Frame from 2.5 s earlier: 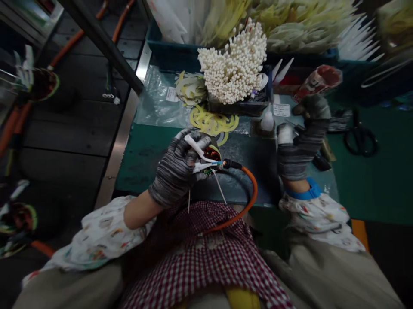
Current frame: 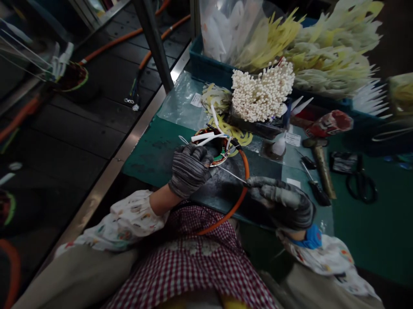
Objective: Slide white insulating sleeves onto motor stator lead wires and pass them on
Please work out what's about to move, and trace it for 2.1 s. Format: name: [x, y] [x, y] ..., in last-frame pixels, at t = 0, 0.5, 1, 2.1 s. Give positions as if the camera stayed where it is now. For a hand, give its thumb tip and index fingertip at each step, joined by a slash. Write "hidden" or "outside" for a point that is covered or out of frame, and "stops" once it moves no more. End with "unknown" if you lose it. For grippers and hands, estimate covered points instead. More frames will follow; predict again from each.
right hand: [258, 187]/[252, 185] [217, 179]/[215, 176] [210, 153]/[216, 157] [219, 161]/[218, 159]

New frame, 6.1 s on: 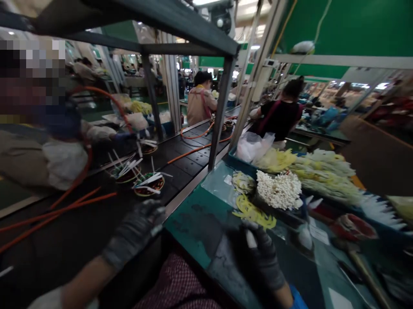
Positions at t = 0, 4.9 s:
motor stator with orange cable: [148, 185] [198, 215]
right hand: [247, 231]/[242, 226] [183, 229]/[199, 203]

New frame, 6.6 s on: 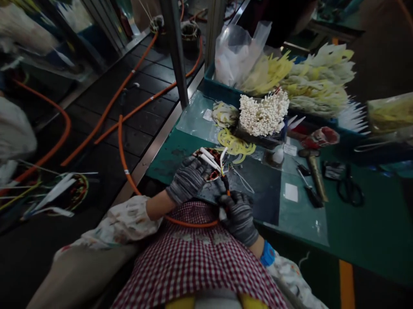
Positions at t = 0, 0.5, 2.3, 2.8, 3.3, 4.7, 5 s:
motor stator with orange cable: [209, 165] [203, 172] [203, 172] [207, 173] [211, 173] [210, 174] [207, 171]
right hand: [221, 206]/[219, 198] [205, 190]/[206, 179] [238, 190]/[227, 183] unknown

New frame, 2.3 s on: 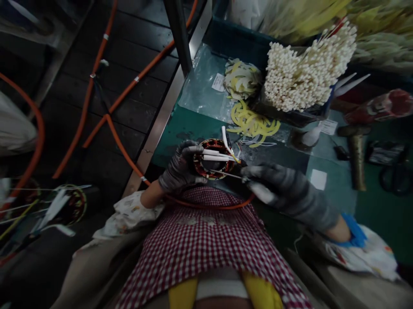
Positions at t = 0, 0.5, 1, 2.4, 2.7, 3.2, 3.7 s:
motor stator with orange cable: [214, 160] [217, 159] [222, 160] [221, 160] [218, 157] [220, 159] [232, 161]
small black-handled snips: hidden hidden hidden hidden hidden [343, 164] [355, 165]
left hand: [210, 183]/[202, 150] [221, 180]/[207, 155] [224, 182]/[211, 153] [234, 175]/[235, 172] [223, 176]/[231, 176] [206, 171]/[211, 169] [241, 167]/[249, 147]

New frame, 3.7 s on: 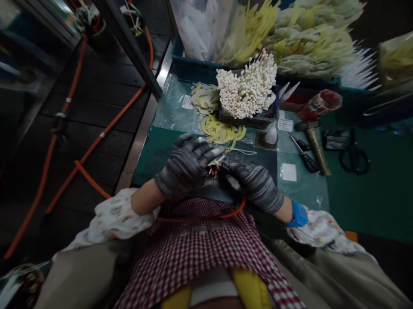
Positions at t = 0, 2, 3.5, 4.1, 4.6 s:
motor stator with orange cable: [208, 169] [198, 168] [203, 168] [199, 168] [194, 170]
left hand: [215, 174]/[219, 154] [211, 207]/[220, 184] [212, 172]/[222, 170] [211, 180]/[224, 178] unknown
right hand: [226, 174]/[222, 169] [217, 175]/[211, 169] [238, 163]/[228, 158] [231, 168]/[227, 165] [209, 175]/[202, 171]

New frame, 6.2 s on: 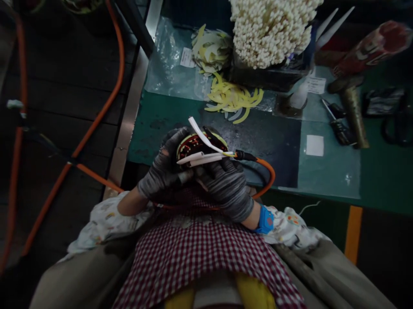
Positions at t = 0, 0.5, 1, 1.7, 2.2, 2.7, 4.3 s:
motor stator with orange cable: [201, 151] [212, 157] [215, 160] [224, 150] [228, 154] [215, 149] [192, 137]
left hand: [194, 171]/[188, 131] [205, 175]/[194, 136] [208, 177]/[201, 138] [217, 165]/[217, 131] [216, 167]/[220, 132] [213, 163]/[205, 128] [200, 155]/[196, 151]
right hand: [199, 175]/[188, 167] [213, 164]/[219, 136] [214, 177]/[216, 150] [232, 166]/[225, 151] [231, 173]/[226, 160] [212, 158]/[213, 125] [267, 104]/[270, 108]

